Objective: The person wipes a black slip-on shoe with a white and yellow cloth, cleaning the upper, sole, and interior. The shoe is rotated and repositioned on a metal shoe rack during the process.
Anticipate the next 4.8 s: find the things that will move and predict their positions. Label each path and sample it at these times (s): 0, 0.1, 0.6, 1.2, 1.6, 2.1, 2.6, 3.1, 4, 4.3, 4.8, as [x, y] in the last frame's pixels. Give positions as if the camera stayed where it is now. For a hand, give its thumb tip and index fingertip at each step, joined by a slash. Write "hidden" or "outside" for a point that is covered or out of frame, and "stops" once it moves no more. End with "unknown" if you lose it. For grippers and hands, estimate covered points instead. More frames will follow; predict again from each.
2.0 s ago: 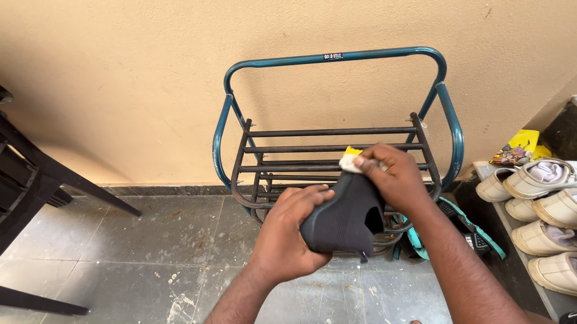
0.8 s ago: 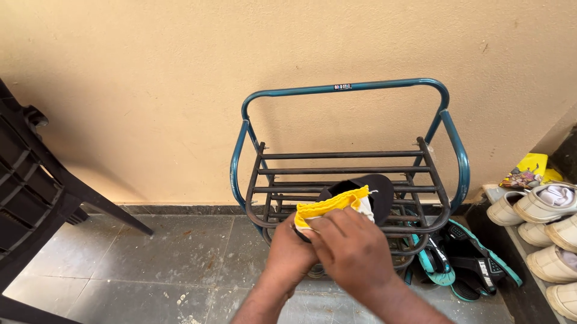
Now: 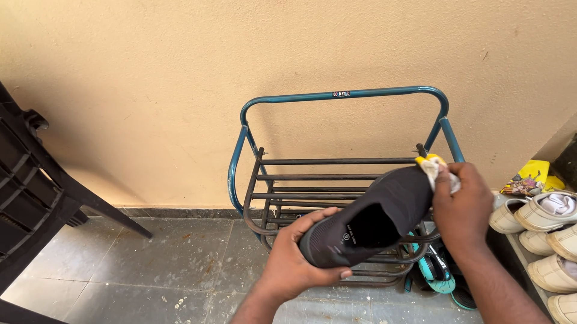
black slip-on shoe: [371, 219] [371, 222] [358, 231] [365, 229] [364, 231] [359, 239] [381, 214] [357, 238] [361, 238] [364, 225] [376, 212]
white and yellow cloth: [435, 171] [426, 178] [377, 200] [422, 171] [386, 181] [371, 207] [351, 232] [364, 213] [377, 201] [360, 214] [338, 232]
left hand: [347, 277]/[336, 216] [349, 282]/[340, 217] [347, 282]/[337, 220] [348, 276]/[339, 218] [346, 278]/[344, 220] [339, 279]/[344, 220] [339, 270]/[343, 215] [338, 271]/[343, 217] [342, 270]/[346, 217] [340, 269]/[339, 214] [336, 269]/[338, 214]
right hand: [440, 169]/[445, 173] [428, 175]/[431, 178] [373, 200]/[370, 206] [421, 170]/[427, 166] [390, 179]/[388, 179] [367, 219]/[364, 220] [330, 272]/[335, 267] [370, 215]/[368, 213] [375, 210]/[376, 210] [351, 235]/[355, 233] [335, 249]/[341, 247]

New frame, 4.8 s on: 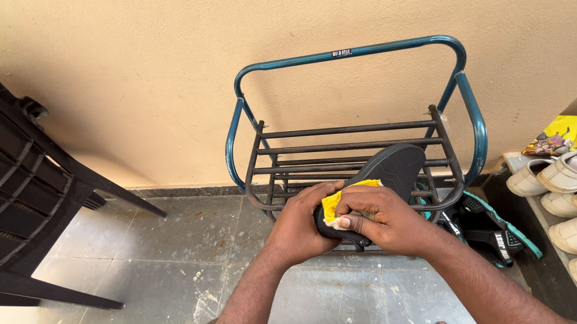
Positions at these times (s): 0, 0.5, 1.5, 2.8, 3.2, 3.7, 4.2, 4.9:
black slip-on shoe: [380, 182] [362, 204] [371, 184] [377, 180] [354, 199] [362, 193] stops
white and yellow cloth: [341, 204] [372, 178] [345, 198] [352, 197] [366, 173] [402, 142] [382, 162] [394, 158]
right hand: [338, 222]/[344, 219] [377, 182]/[375, 177] [339, 211]/[338, 207] [344, 210]/[349, 207] [367, 177]/[380, 177] [407, 144]/[414, 145] [380, 169]/[383, 164] [395, 164]/[401, 163]

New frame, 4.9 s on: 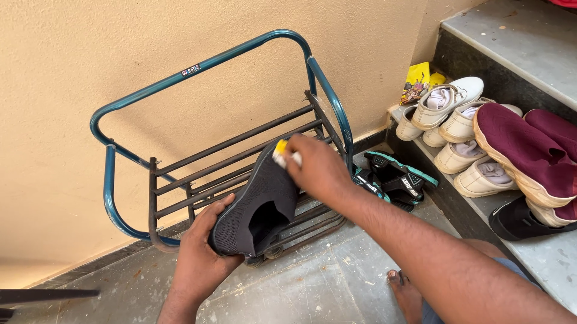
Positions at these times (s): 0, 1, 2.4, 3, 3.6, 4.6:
black slip-on shoe: [260, 202] [257, 196] [284, 175] [274, 194] [247, 184] [268, 160]
white and yellow cloth: [284, 154] [276, 167] [262, 195] [246, 199] [273, 156] [245, 206]
left hand: [251, 254]/[234, 192] [245, 249]/[231, 194] [251, 248]/[226, 186] [262, 248]/[235, 194] [244, 227]/[227, 194] [270, 225]/[255, 209]
right hand: [286, 159]/[292, 156] [273, 175]/[275, 170] [224, 253]/[234, 241] [249, 201]/[256, 191] [277, 156]/[279, 157] [242, 239]/[247, 227]

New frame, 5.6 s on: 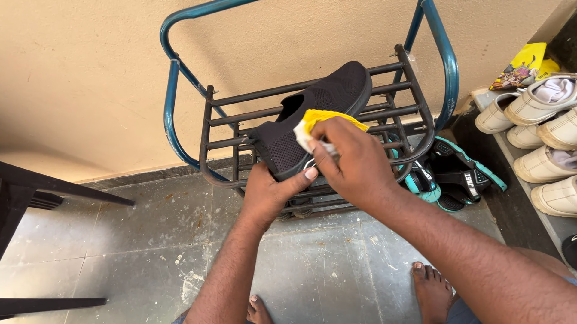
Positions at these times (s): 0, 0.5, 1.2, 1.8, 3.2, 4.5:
black slip-on shoe: [311, 115] [325, 114] [325, 122] [316, 122] [323, 123] [323, 122]
white and yellow cloth: [320, 127] [321, 129] [388, 96] [344, 116] [346, 131] [348, 126]
left hand: [314, 176]/[300, 161] [310, 165]/[308, 157] [308, 169]/[306, 157] [290, 157]/[301, 156] [305, 156]/[311, 163] [310, 156]/[313, 163]
right hand: [314, 145]/[320, 138] [320, 136]/[330, 132] [393, 77]/[401, 79] [334, 124]/[349, 116] [319, 181]/[354, 118] [327, 176]/[354, 118]

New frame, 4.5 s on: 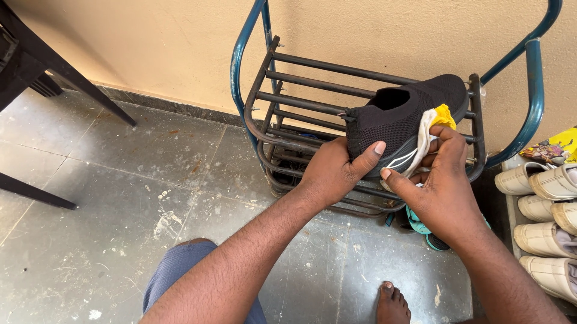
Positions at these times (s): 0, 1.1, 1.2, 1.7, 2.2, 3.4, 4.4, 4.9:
left hand: [384, 147]/[365, 157] [391, 156]/[369, 159] [390, 156]/[368, 159] stops
right hand: [387, 173]/[436, 128] [398, 175]/[437, 135] [397, 176]/[436, 135] [396, 176]/[435, 134] [398, 172]/[435, 133] [400, 167]/[435, 133] [395, 173]/[429, 136] [395, 174]/[432, 138]

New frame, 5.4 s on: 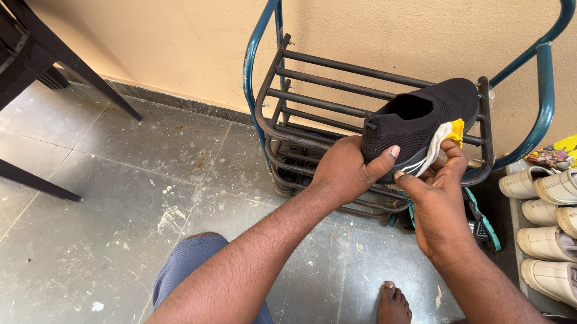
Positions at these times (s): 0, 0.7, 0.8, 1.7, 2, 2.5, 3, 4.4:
right hand: [402, 177]/[442, 140] [401, 179]/[441, 139] [404, 176]/[440, 137] [407, 176]/[441, 135] [406, 176]/[443, 138] [390, 183]/[443, 143] [403, 176]/[442, 137] [401, 180]/[439, 138]

